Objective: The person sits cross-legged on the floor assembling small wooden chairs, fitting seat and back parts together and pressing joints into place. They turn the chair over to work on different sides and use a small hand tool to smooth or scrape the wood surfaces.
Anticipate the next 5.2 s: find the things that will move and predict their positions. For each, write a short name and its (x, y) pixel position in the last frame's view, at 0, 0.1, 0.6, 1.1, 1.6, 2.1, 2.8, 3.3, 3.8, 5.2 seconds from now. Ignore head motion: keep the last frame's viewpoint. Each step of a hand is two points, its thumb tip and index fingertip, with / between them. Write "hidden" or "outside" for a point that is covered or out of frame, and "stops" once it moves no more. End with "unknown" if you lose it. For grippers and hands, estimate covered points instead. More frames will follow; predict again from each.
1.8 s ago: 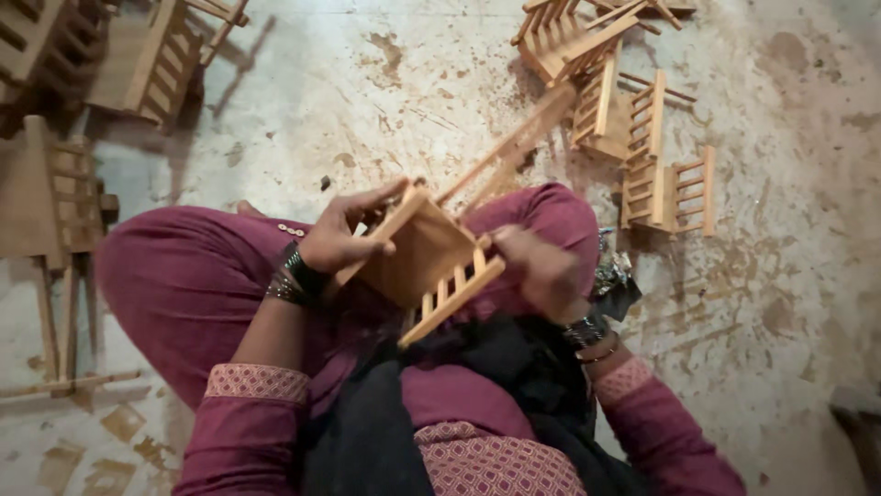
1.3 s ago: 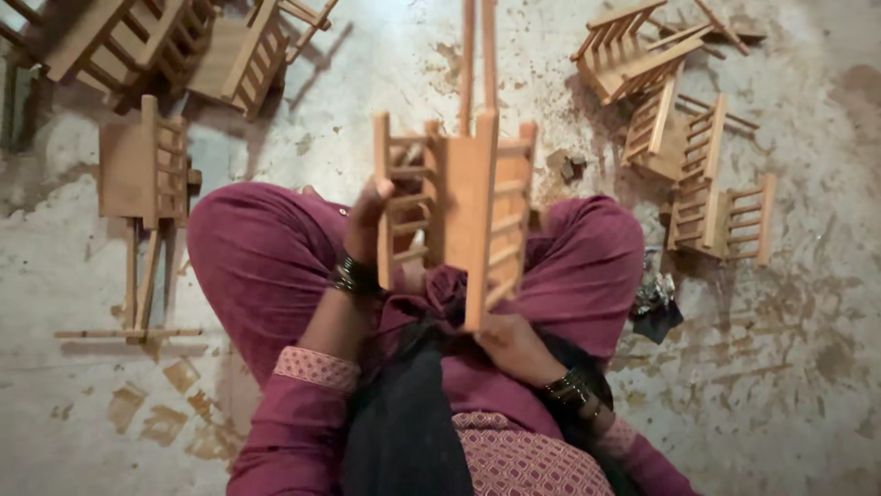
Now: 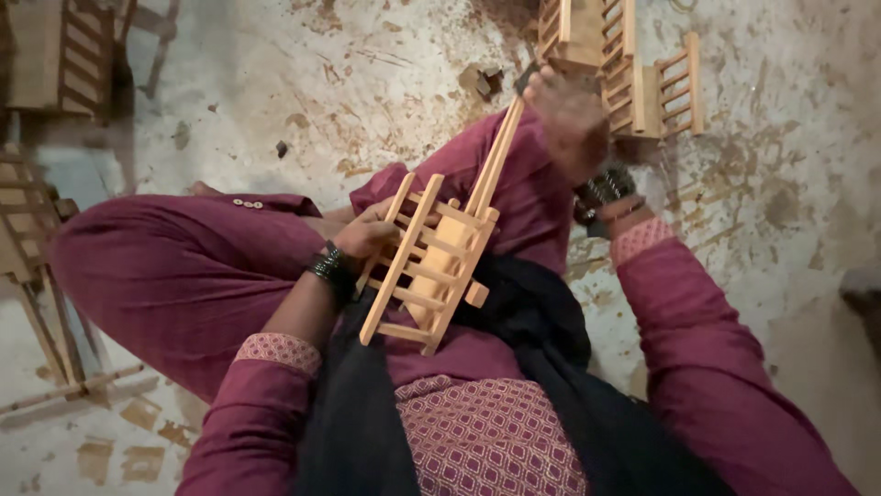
small wooden cart with slatted rails and long shafts: (438, 259) (441, 258) (439, 250) (381, 263) (412, 214) (405, 222) (387, 227) (391, 222) (391, 209) (377, 193)
small dark piece of sandpaper: (527, 79) (488, 148) (477, 175) (439, 203) (470, 151) (416, 164) hidden hidden (402, 263) hidden
left hand: (400, 231)/(427, 211) (401, 229)/(428, 210) (399, 229)/(425, 202) (378, 239)/(408, 194) (365, 209)/(373, 153) (372, 209)/(318, 150) (387, 214)/(361, 152) (376, 199)/(351, 144) (357, 167)/(353, 120) (316, 125)/(324, 87)
right hand: (538, 116)/(515, 104) (521, 162)/(497, 154) (513, 182)/(488, 173) (478, 213)/(453, 203) (497, 163)/(493, 150) (441, 189)/(424, 160) (440, 221)/(427, 198) (452, 255)/(429, 240) (431, 288)/(410, 266) (397, 163)/(379, 134)

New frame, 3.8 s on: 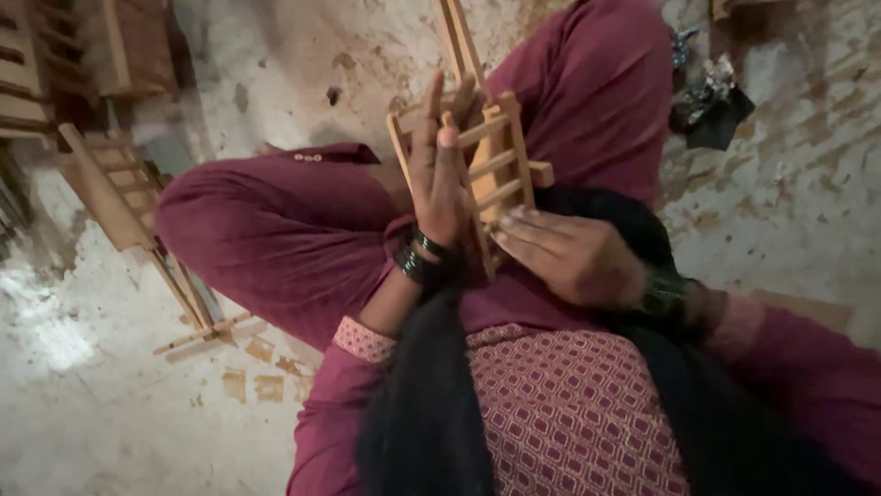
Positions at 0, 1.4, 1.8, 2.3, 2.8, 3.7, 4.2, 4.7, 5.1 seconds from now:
small wooden cart with slatted rails and long shafts: (482, 168) (465, 152) (473, 151) (465, 145) (455, 142) (473, 150) (474, 146) (481, 157) (500, 133)
small dark piece of sandpaper: (497, 223) hidden (484, 248) (490, 204) (464, 132) hidden hidden (478, 279) (549, 141)
left hand: (444, 130)/(434, 77) (398, 90)/(401, 45) (411, 98)/(415, 54) (399, 94)/(404, 59) (398, 88)/(403, 56) (420, 90)/(417, 59) (417, 90)/(415, 63) (423, 99)/(433, 71) (429, 110)/(410, 86)
right hand: (529, 246)/(506, 226) (488, 124)/(467, 95) (514, 247)/(491, 232) (514, 218)/(500, 197) (494, 165)/(475, 140) (552, 167)/(524, 146) (550, 241)/(526, 235) (511, 271)/(487, 263) (577, 159)/(564, 144)

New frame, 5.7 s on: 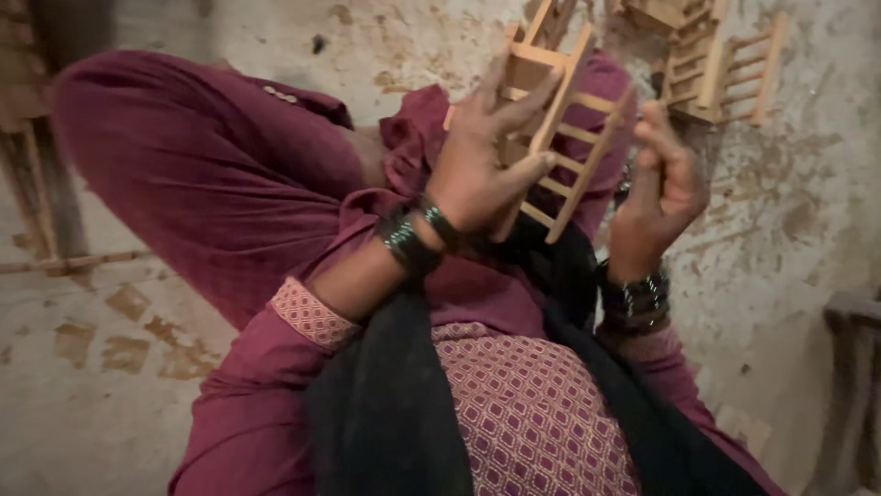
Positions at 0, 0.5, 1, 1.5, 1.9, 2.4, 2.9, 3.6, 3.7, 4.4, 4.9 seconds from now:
small wooden cart with slatted rails and long shafts: (548, 127) (559, 116) (568, 109) (576, 96) (557, 100) (560, 95) (543, 104) (540, 100) (547, 95) (514, 139) (433, 134)
left hand: (548, 157)/(550, 69) (566, 135)/(566, 67) (575, 130)/(576, 66) (580, 124)/(580, 60) (561, 125)/(560, 64) (571, 94)/(572, 32) (552, 108)/(554, 44) (550, 108)/(553, 43) (552, 112)/(556, 51) (505, 156)/(499, 92) (397, 158)/(370, 79)
right hand: (632, 147)/(629, 129) (524, 220)/(517, 199) (533, 192)/(528, 181) (547, 158)/(544, 136) (600, 113)/(609, 93) (592, 90)/(590, 68) (556, 120)/(558, 106) (556, 101)/(556, 78) (533, 145)/(536, 127) (497, 252)/(494, 247) (453, 85)/(451, 55)

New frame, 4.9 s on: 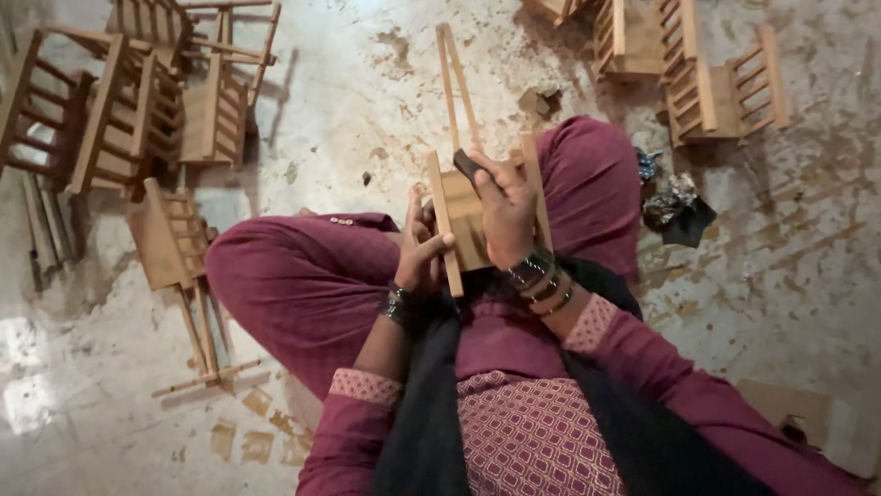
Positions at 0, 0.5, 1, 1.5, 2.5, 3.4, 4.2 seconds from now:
small wooden cart with slatted rails and long shafts: (475, 214) (450, 200) (436, 185) (438, 185) (457, 188) stops
small dark piece of sandpaper: (467, 165) (445, 200) (426, 233) hidden hidden (476, 254) (485, 247)
left hand: (447, 240)/(417, 185) (382, 233)/(391, 190) (367, 215)/(374, 189) (375, 211)/(381, 188) (393, 220)/(391, 181) (392, 195)/(395, 167) (396, 191)/(400, 166)
right hand: (479, 172)/(472, 150) (461, 272)/(436, 262) (436, 216)/(416, 208) (460, 238)/(450, 225) (447, 255)/(426, 234) (474, 245)/(460, 244) (492, 238)/(480, 227)

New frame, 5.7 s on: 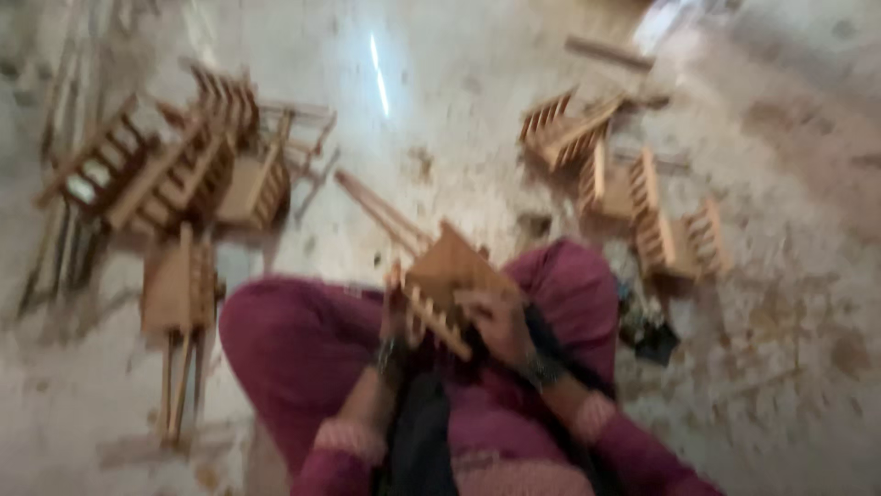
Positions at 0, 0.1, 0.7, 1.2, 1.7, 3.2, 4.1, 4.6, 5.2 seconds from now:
small wooden cart with slatted rails and long shafts: (447, 278) (446, 278) (453, 284) (455, 288) (444, 275) (453, 284) (437, 297) (451, 283) (450, 280)
small dark piece of sandpaper: (471, 333) (471, 336) (470, 349) (469, 361) hidden (457, 374) hidden hidden hidden
left hand: (390, 277)/(402, 250) (394, 279)/(406, 264) (394, 287)/(398, 265) (396, 288)/(398, 269) (376, 283)/(386, 272) (428, 279)/(411, 251) (426, 278)/(423, 238) (428, 275)/(423, 236) (428, 270)/(424, 230)
right hand: (467, 306)/(460, 295) (447, 294)/(441, 282) (455, 314)/(436, 298) (485, 353)/(465, 345) (444, 334)/(431, 316) (472, 371)/(458, 343) (427, 280)/(415, 262) (452, 261)/(432, 253) (449, 251)/(427, 238)

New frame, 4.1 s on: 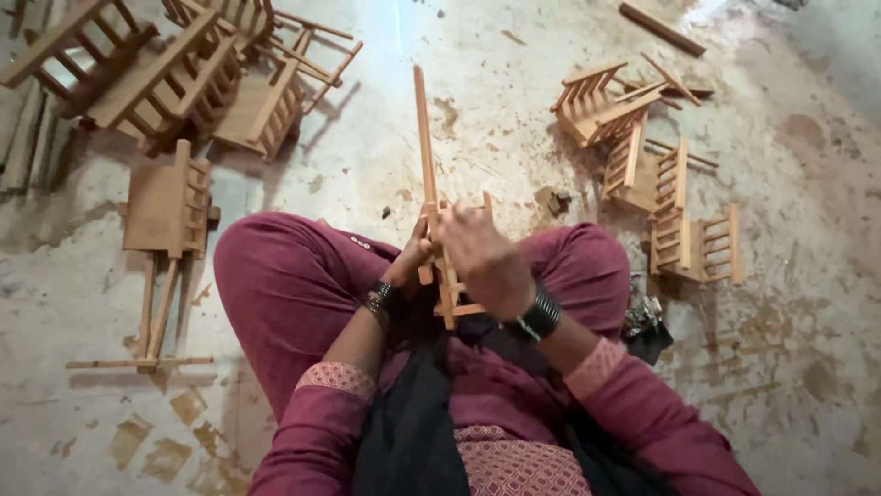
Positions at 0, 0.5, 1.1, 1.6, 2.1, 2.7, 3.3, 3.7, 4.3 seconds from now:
small wooden cart with slatted rails and long shafts: (449, 265) (464, 252) (464, 249) (459, 268) stops
right hand: (454, 250)/(444, 229) (485, 236)/(466, 224) (481, 224)/(461, 207) (481, 250)/(470, 239) (495, 255)/(475, 245) (465, 279)/(454, 270) (485, 247)/(469, 233) (502, 344)/(486, 333) (525, 337)/(502, 327)

